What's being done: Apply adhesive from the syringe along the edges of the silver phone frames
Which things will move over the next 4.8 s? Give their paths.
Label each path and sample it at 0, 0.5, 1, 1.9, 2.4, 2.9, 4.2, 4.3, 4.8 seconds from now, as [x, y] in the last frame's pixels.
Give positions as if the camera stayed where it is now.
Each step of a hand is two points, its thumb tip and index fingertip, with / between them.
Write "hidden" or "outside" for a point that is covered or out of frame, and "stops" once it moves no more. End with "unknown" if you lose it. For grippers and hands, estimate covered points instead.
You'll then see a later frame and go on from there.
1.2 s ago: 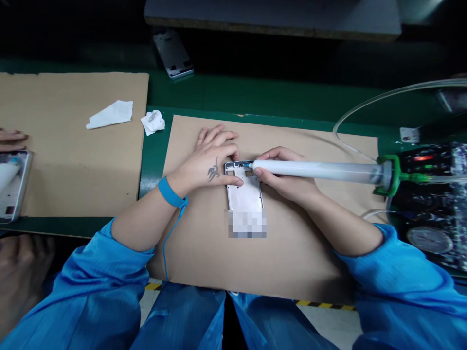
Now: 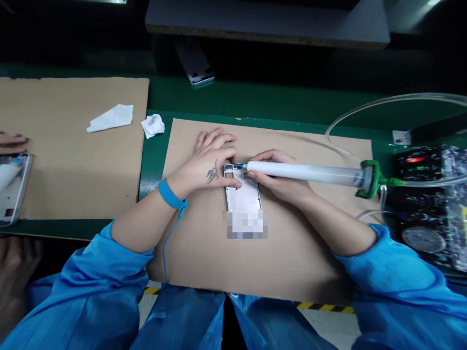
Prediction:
white adhesive syringe with green clip: [309, 173] [333, 178] [324, 167] [240, 96] [317, 162] [305, 175] [317, 156] [313, 157] [305, 165]
silver phone frame: [244, 201] [251, 207] [255, 164] [446, 74] stops
silver phone frame: [196, 63] [196, 63] [196, 63] [193, 71] [244, 155] [255, 186] [241, 193] [240, 192] [235, 199]
left hand: [245, 191]/[233, 167] [244, 188]/[234, 164] [230, 186]/[224, 133] [229, 176]/[229, 150] [228, 171]/[219, 139] [214, 163]/[212, 122] [238, 175]/[224, 156] [238, 175]/[227, 153] [238, 184]/[232, 162]
right hand: [247, 172]/[252, 164] [260, 169]/[263, 163] [289, 146]/[298, 123] [230, 102]/[247, 74] [279, 164]/[312, 130] [287, 171]/[293, 143] [254, 160]/[258, 150] [251, 161]/[256, 154] [243, 168]/[248, 159]

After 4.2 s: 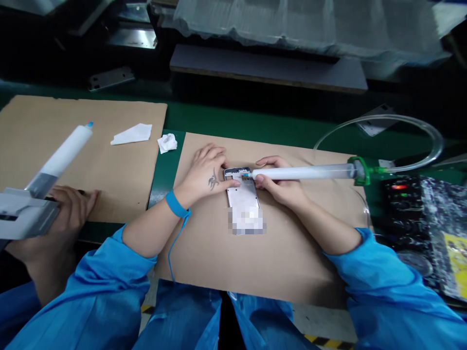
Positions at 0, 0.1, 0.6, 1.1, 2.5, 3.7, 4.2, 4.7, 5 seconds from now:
white adhesive syringe with green clip: [306, 173] [303, 174] [297, 180] [296, 181] [296, 180] [304, 175] stops
right hand: [253, 174]/[257, 165] [251, 174]/[256, 168] [244, 180]/[249, 172] [242, 181]/[249, 173] [242, 181]/[248, 176] [244, 181]/[253, 174] [245, 180]/[254, 175] stops

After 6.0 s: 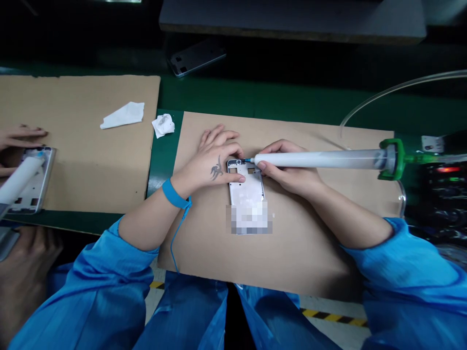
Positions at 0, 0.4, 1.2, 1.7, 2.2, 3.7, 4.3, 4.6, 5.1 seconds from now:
white adhesive syringe with green clip: [323, 159] [325, 159] [306, 195] [285, 123] [239, 106] [271, 115] [315, 146] [338, 162] [317, 183]
silver phone frame: [247, 195] [247, 195] [245, 185] [445, 54] stops
silver phone frame: [198, 56] [198, 56] [198, 56] [198, 56] [215, 73] [234, 114] [273, 228] [281, 180] [314, 209]
left hand: [248, 184]/[240, 161] [247, 184]/[239, 161] [234, 146]/[229, 124] [227, 181]/[226, 128] [226, 177]/[228, 141] [244, 171]/[231, 120] [251, 204]/[245, 169] [244, 173]/[235, 150] [249, 197]/[268, 138]
right hand: [252, 163]/[261, 158] [252, 166]/[263, 161] [260, 174]/[254, 151] [272, 106]/[271, 86] [232, 98]/[226, 73] [257, 128]/[245, 84] unknown

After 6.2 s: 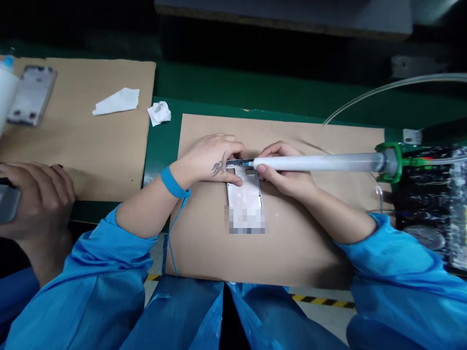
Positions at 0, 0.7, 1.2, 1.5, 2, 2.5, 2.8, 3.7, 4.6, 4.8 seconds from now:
right hand: [249, 173]/[260, 160] [243, 170]/[256, 159] [243, 171]/[257, 160] [244, 171]/[257, 161] [244, 172]/[258, 161] [243, 170]/[258, 161] [244, 168]/[259, 161] [246, 168]/[262, 159] [247, 164]/[261, 158] [247, 164]/[261, 157]

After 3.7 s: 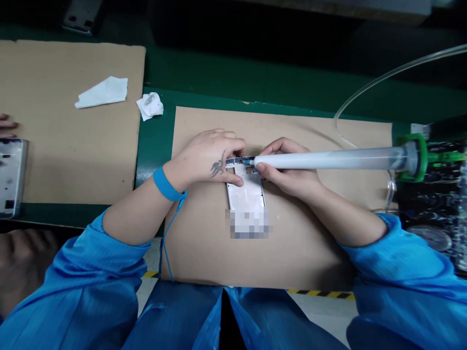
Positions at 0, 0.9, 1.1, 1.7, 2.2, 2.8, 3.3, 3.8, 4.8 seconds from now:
white adhesive syringe with green clip: [336, 159] [333, 161] [334, 161] [330, 159] [325, 159] [301, 206] [317, 101] [205, 85] [227, 94]
silver phone frame: [245, 197] [245, 197] [245, 197] [247, 197] [248, 197] [237, 195] [290, 88] [426, 93] [426, 93]
silver phone frame: [82, 16] [82, 16] [82, 16] [82, 16] [82, 16] [82, 16] [82, 16] [101, 30] [191, 72]
left hand: [250, 185]/[235, 161] [250, 184]/[236, 162] [251, 184]/[236, 161] [250, 185]/[237, 161] [251, 186]/[236, 162] [226, 131]/[216, 117] [231, 186]/[222, 124] [238, 187]/[233, 136] [233, 178]/[232, 136]
right hand: [247, 168]/[264, 159] [248, 165]/[263, 157] [248, 164]/[263, 157] [247, 163]/[260, 155] [247, 163]/[259, 156] [255, 181]/[250, 158] [305, 87]/[325, 67] [176, 86]/[173, 49] [207, 100]/[234, 54]

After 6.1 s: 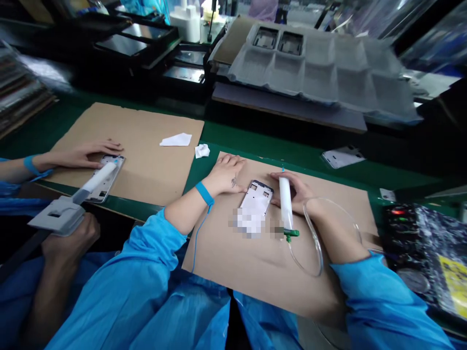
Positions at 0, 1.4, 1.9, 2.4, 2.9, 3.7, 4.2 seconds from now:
white adhesive syringe with green clip: [286, 206] [312, 194] [313, 194] [316, 195] [315, 194] [316, 191] [318, 191]
left hand: [244, 190]/[244, 160] [261, 205]/[256, 187] [261, 205]/[256, 187] [259, 207]/[257, 187] [259, 208]/[256, 187] [264, 205]/[255, 187] [264, 204]/[256, 187]
right hand: [269, 200]/[275, 175] [264, 185]/[268, 186] [263, 185]/[269, 185] [263, 186]/[270, 186] stops

